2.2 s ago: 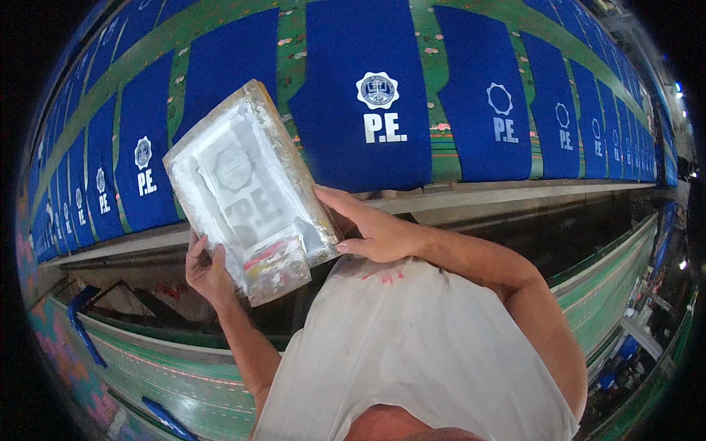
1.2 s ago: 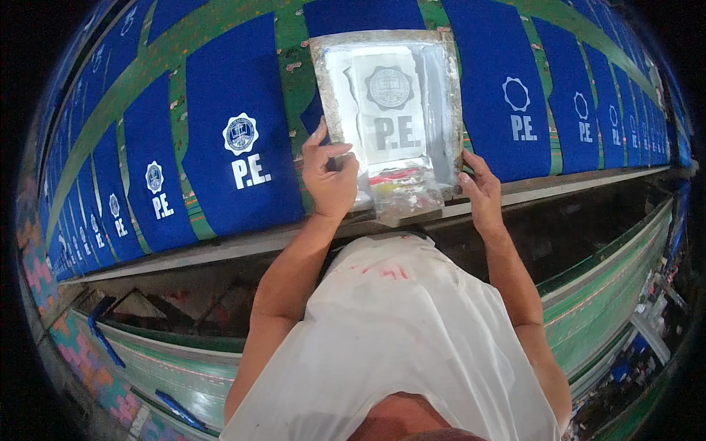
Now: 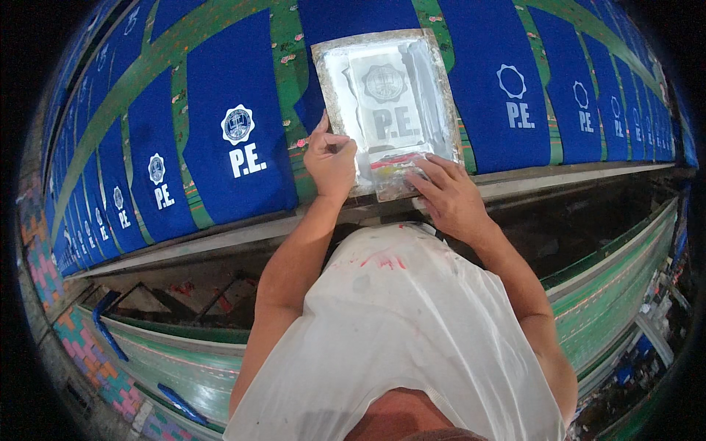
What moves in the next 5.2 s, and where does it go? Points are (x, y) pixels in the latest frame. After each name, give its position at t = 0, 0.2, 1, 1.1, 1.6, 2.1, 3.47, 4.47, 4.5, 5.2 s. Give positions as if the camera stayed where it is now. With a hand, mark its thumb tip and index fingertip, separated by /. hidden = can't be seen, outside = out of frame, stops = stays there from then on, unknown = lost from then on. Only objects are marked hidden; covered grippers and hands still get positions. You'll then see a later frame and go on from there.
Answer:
ink-stained squeegee with red blade: (402, 176) (400, 168) (398, 128) (392, 106) (385, 48) (401, 155) (395, 68) (390, 51) (389, 57) (392, 73)
left hand: (350, 140)/(347, 141) (352, 140)/(348, 136) (328, 109)/(332, 91) (327, 106)/(330, 90) (334, 106)/(334, 93) (331, 106)/(331, 94) (342, 106)/(339, 97) (340, 107)/(340, 98) (339, 107)/(339, 97) (325, 109)/(331, 89)
right hand: (424, 200)/(412, 173) (421, 184)/(405, 165) (424, 146)/(402, 129) (419, 121)/(396, 105) (409, 58)/(383, 44) (426, 167)/(400, 151) (413, 74)/(388, 65) (414, 59)/(393, 53) (412, 59)/(390, 53) (415, 75)/(392, 69)

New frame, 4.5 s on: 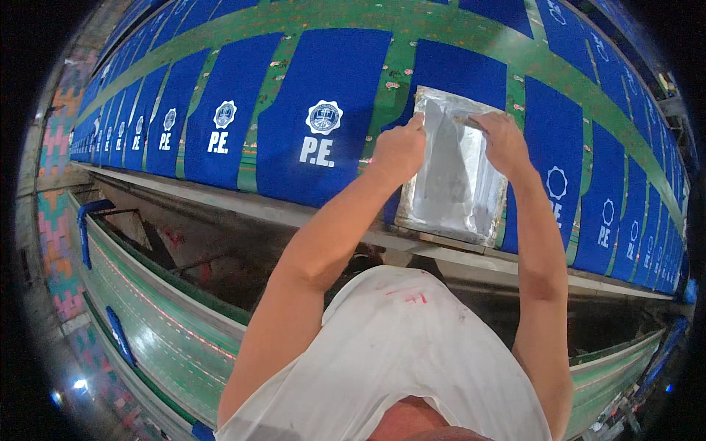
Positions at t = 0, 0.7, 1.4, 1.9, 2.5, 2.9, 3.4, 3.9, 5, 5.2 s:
wooden screen printing frame: (457, 166) (454, 163) (453, 164) (455, 164) (456, 163) (453, 164) (461, 162) (486, 157) (544, 195) (545, 195)
ink-stained squeegee with red blade: (472, 120) (469, 135) (455, 203) (469, 109) (445, 207) (442, 218) (442, 229) (470, 231) (533, 243) (533, 242)
left hand: (415, 143)/(418, 134) (404, 139)/(415, 125) (402, 138)/(412, 125) (408, 138)/(416, 128) (414, 170)/(411, 144) (412, 173)/(418, 155) (413, 180)/(420, 178) (436, 174)/(441, 170) (516, 199)/(516, 200) (516, 199)/(516, 200)
right hand: (489, 130)/(474, 118) (487, 144)/(470, 131) (477, 215)/(462, 198) (487, 120)/(471, 103) (466, 225)/(451, 206) (452, 246)/(453, 220) (497, 222)/(511, 204) (518, 224)/(523, 201) (564, 240)/(566, 225) (563, 240)/(567, 225)

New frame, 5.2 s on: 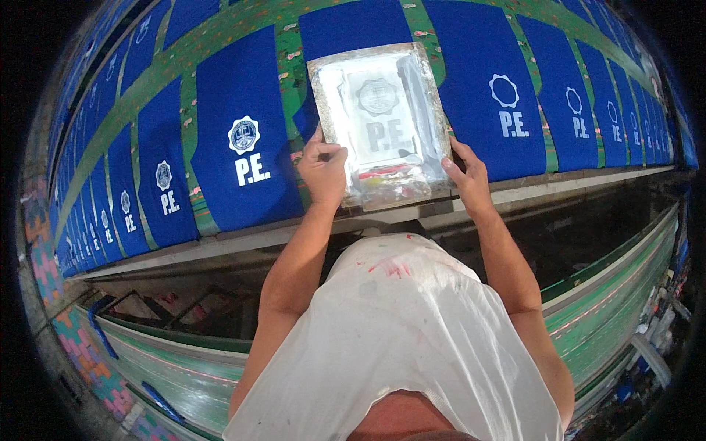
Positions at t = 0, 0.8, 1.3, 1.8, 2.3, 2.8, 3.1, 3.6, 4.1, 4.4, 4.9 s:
ink-stained squeegee with red blade: (393, 183) (393, 167) (387, 177) (376, 92) (374, 76) (395, 182) (396, 174) (381, 118) (371, 74) (385, 153) (376, 76)
left hand: (343, 148)/(339, 150) (347, 145)/(331, 117) (343, 143)/(338, 121) (335, 145)/(335, 128) (334, 147)/(335, 130) (321, 123)/(324, 101) stops
right hand: (442, 161)/(446, 139) (419, 176)/(395, 159) (420, 190)/(394, 174) (401, 101)/(378, 88) (399, 85)/(374, 72) (419, 198)/(395, 179) (426, 184)/(404, 165) (408, 135)/(386, 118) (397, 80)/(375, 70) (413, 168)/(393, 150) (394, 76)/(381, 72)

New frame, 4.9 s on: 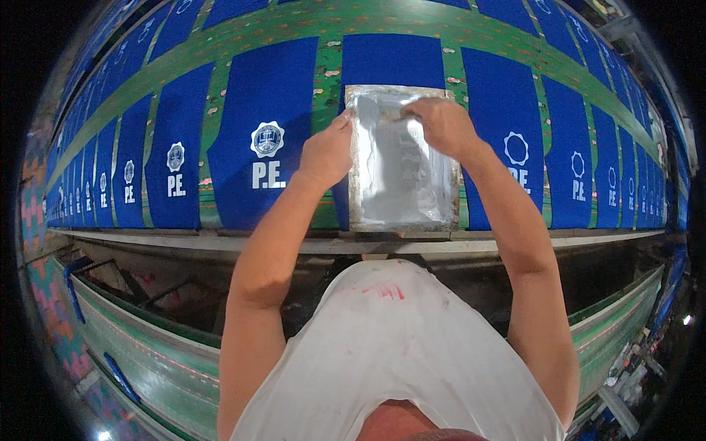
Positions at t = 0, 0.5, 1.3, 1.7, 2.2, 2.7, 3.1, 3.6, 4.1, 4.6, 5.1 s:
wooden screen printing frame: (403, 158) (403, 157) (401, 156) (400, 157) (397, 159) (399, 154) (376, 149) (365, 142) (394, 155) (402, 141) (402, 141)
ink-stained squeegee with red blade: (406, 114) (403, 209) (403, 179) (403, 166) (394, 120) (401, 208) (394, 211) (399, 212) stops
left hand: (341, 143)/(348, 125) (341, 144)/(347, 125) (340, 145)/(347, 122) (339, 145)/(348, 121) (335, 145)/(345, 122) (339, 140)/(345, 123) (328, 137)/(330, 118) (317, 130)/(322, 112) (387, 164)/(379, 148) (544, 257)/(547, 250) (568, 283)/(579, 275)
right hand: (422, 117)/(410, 111) (425, 226)/(408, 209) (429, 191)/(411, 177) (432, 169)/(415, 158) (420, 128)/(401, 116) (422, 227)/(403, 206) (403, 247)/(398, 226) (482, 251)/(486, 235) (539, 255)/(542, 244) (533, 325)/(538, 305) (559, 346)/(553, 328)

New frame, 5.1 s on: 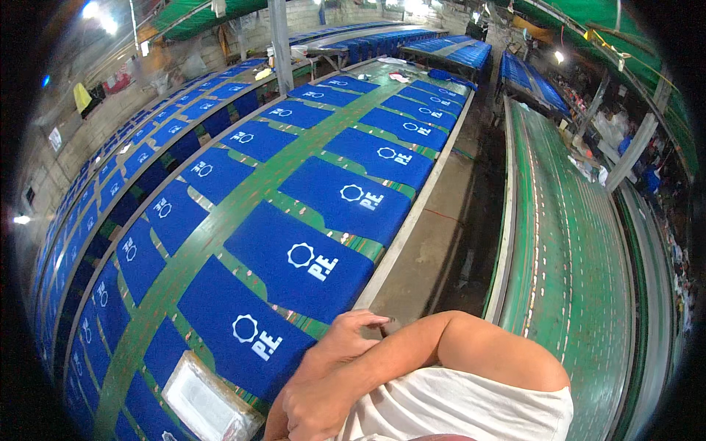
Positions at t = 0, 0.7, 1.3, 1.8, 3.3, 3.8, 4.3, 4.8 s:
left hand: (382, 342)/(385, 321) (405, 238)/(398, 228) (408, 214)/(408, 209) (448, 173)/(444, 169) (462, 118)/(461, 116) (471, 111)/(468, 108) (475, 95)/(474, 93) (473, 90)/(472, 88)
right hand: outside (424, 232)/(419, 232) (428, 195)/(418, 190) (453, 148)/(449, 148) (466, 107)/(464, 104) (472, 105)/(471, 104) (484, 99)/(481, 99) (491, 106)/(487, 108)

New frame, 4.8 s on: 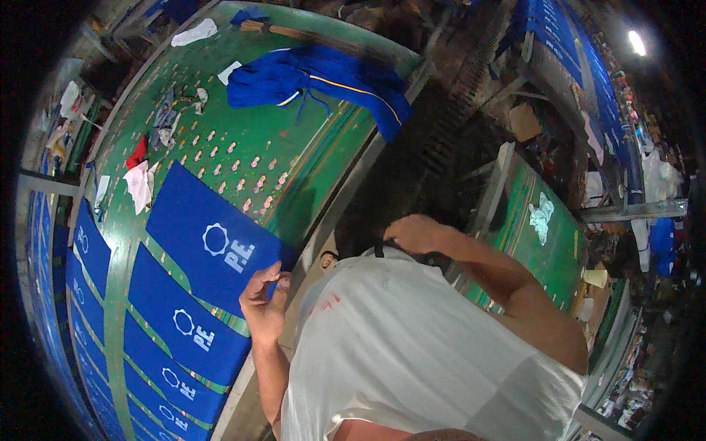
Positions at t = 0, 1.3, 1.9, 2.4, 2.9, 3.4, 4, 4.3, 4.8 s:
left hand: (285, 281)/(280, 271) (426, 90)/(420, 78) (417, 79)/(407, 69) (400, 60)/(392, 58) (345, 36)/(332, 28) (348, 50)/(335, 46) (263, 14)/(255, 12) outside outside
right hand: (397, 241)/(385, 239) (436, 67)/(428, 68) (476, 49)/(469, 47) outside outside outside outside outside outside

